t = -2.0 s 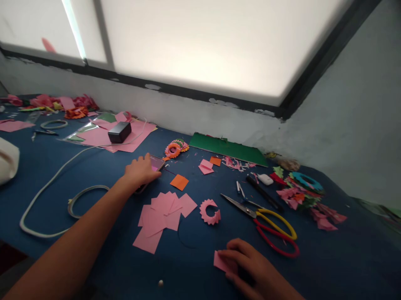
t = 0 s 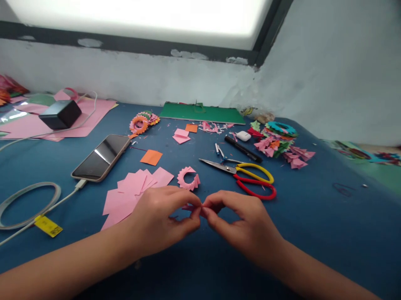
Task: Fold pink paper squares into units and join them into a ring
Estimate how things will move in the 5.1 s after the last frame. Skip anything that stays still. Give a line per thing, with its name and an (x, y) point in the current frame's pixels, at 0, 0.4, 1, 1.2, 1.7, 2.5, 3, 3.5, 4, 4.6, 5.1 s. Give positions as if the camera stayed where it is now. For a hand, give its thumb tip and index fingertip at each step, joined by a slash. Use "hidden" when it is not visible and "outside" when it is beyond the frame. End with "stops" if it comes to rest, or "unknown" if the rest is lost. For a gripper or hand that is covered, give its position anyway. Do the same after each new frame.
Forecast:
small folded pink paper: (202, 209) (201, 206) (197, 200) (190, 184) (185, 182) (176, 175) (172, 174) (172, 174) (175, 177) (182, 195) (198, 211)
scissors with red and yellow handles: (236, 172) (236, 172) (236, 172) (236, 172) (232, 170) (226, 185) (226, 189) (226, 190) (230, 173) (223, 175) (223, 175)
left hand: (196, 210)/(200, 211) (183, 192)/(183, 194) (194, 201)/(193, 203) (189, 179)/(186, 179) (194, 185)/(192, 185) (184, 169)/(181, 176) (183, 172)/(183, 176) (181, 172)/(181, 178) (188, 171)/(186, 172) (195, 186)/(196, 197) (198, 194)/(207, 206)
right hand: (206, 211)/(202, 211) (209, 204)/(207, 210) (220, 192)/(218, 194) (240, 173)/(241, 167) (241, 178)/(242, 174) (222, 204)/(235, 201) (216, 207)/(236, 200) (216, 207)/(243, 203) (223, 184)/(236, 187) (205, 206)/(210, 212) (200, 205)/(204, 222)

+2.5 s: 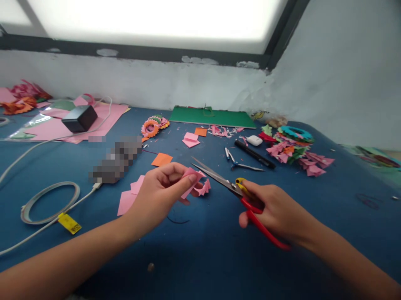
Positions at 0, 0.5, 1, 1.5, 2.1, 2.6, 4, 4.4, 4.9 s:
small folded pink paper: (190, 180) (187, 179) (186, 179) (188, 182) (195, 200) (210, 216) (210, 223) stops
scissors with red and yellow handles: (239, 192) (239, 195) (239, 196) (242, 179) (235, 181) stops
left hand: (198, 174)/(195, 181) (197, 178)/(197, 181) (195, 177)/(195, 183) (202, 177)/(199, 177) (208, 192)/(209, 203) (211, 200)/(219, 212) (205, 208)/(200, 209) (206, 220)/(206, 222) (204, 221)/(203, 223)
right hand: (235, 211)/(249, 208) (229, 213)/(250, 207) (229, 213)/(257, 211) (235, 190)/(248, 193) (218, 213)/(222, 219) (212, 211)/(216, 228) (215, 214)/(219, 222) (219, 219)/(212, 221) (218, 219)/(210, 220)

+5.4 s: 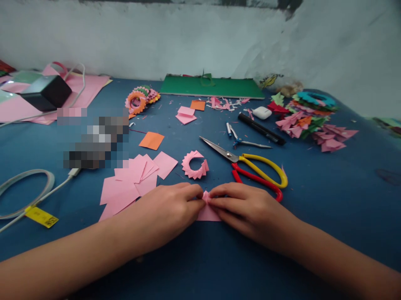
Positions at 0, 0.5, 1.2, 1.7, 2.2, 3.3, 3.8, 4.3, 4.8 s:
small folded pink paper: (207, 209) (207, 209) (207, 211) (208, 210) (212, 208) (207, 202) stops
left hand: (197, 208)/(197, 210) (199, 208)/(199, 210) (200, 209)/(200, 210) (203, 209)/(201, 210) (202, 221)/(203, 215) (201, 207)/(199, 209) (201, 205)/(198, 206) (198, 215)/(198, 217) (199, 224)/(189, 227)
right hand: (218, 207)/(208, 206) (218, 207)/(207, 204) (215, 207)/(206, 205) (215, 212)/(207, 212) (221, 216)/(220, 226) (215, 208)/(217, 214) (213, 203)/(217, 211) (212, 201)/(217, 210) (216, 209)/(213, 207)

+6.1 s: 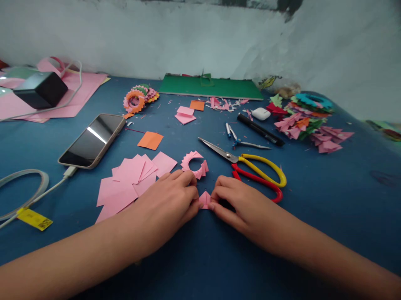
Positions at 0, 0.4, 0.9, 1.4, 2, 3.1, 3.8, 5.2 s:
small folded pink paper: (205, 201) (205, 201) (206, 202) (206, 201) (208, 203) (206, 203) (206, 209) (205, 212)
left hand: (203, 201)/(194, 209) (204, 202)/(195, 207) (200, 201)/(200, 198) (196, 204)/(205, 208) (201, 212)/(199, 217) (208, 209)/(206, 196) (191, 206)/(199, 209) (206, 209)/(200, 202)
right hand: (212, 203)/(215, 211) (212, 203)/(217, 213) (217, 202)/(218, 204) (219, 210)/(206, 206) (219, 216)/(214, 220) (212, 202)/(212, 202) (216, 213)/(212, 213) (218, 207)/(207, 208)

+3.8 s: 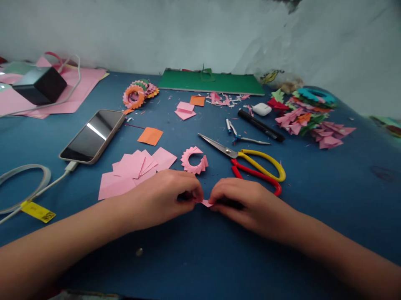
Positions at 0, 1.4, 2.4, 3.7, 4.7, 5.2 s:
small folded pink paper: (206, 203) (204, 206) (202, 207) (212, 185) (225, 178) (227, 165)
left hand: (190, 200)/(198, 203) (205, 203)/(200, 196) (191, 204)/(196, 208) (211, 191)/(207, 192) (221, 168)/(219, 170) (221, 167)/(227, 175)
right hand: (215, 207)/(211, 207) (217, 201)/(206, 202) (217, 208)/(205, 206) (204, 200)/(204, 189) (231, 192)/(230, 197) (238, 159)/(239, 177)

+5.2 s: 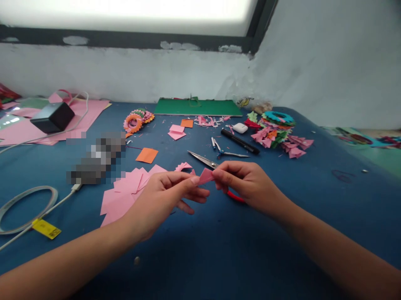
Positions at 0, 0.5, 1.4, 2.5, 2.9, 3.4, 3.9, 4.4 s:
small folded pink paper: (206, 177) (205, 183) (208, 200) (209, 195) (212, 202) (206, 187) (205, 191) (205, 193)
left hand: (201, 178)/(207, 184) (206, 184)/(204, 200) (213, 203)/(211, 202) (199, 209)/(207, 212) (193, 229)/(213, 222) (202, 193)/(205, 179) (201, 189)/(204, 191) (197, 184)/(200, 172)
right hand: (212, 172)/(216, 185) (212, 175)/(207, 184) (204, 206)/(212, 207) (209, 197)/(194, 188) (210, 199)/(197, 192) (207, 192)/(197, 192) (207, 194)/(201, 198) (208, 193)/(212, 207)

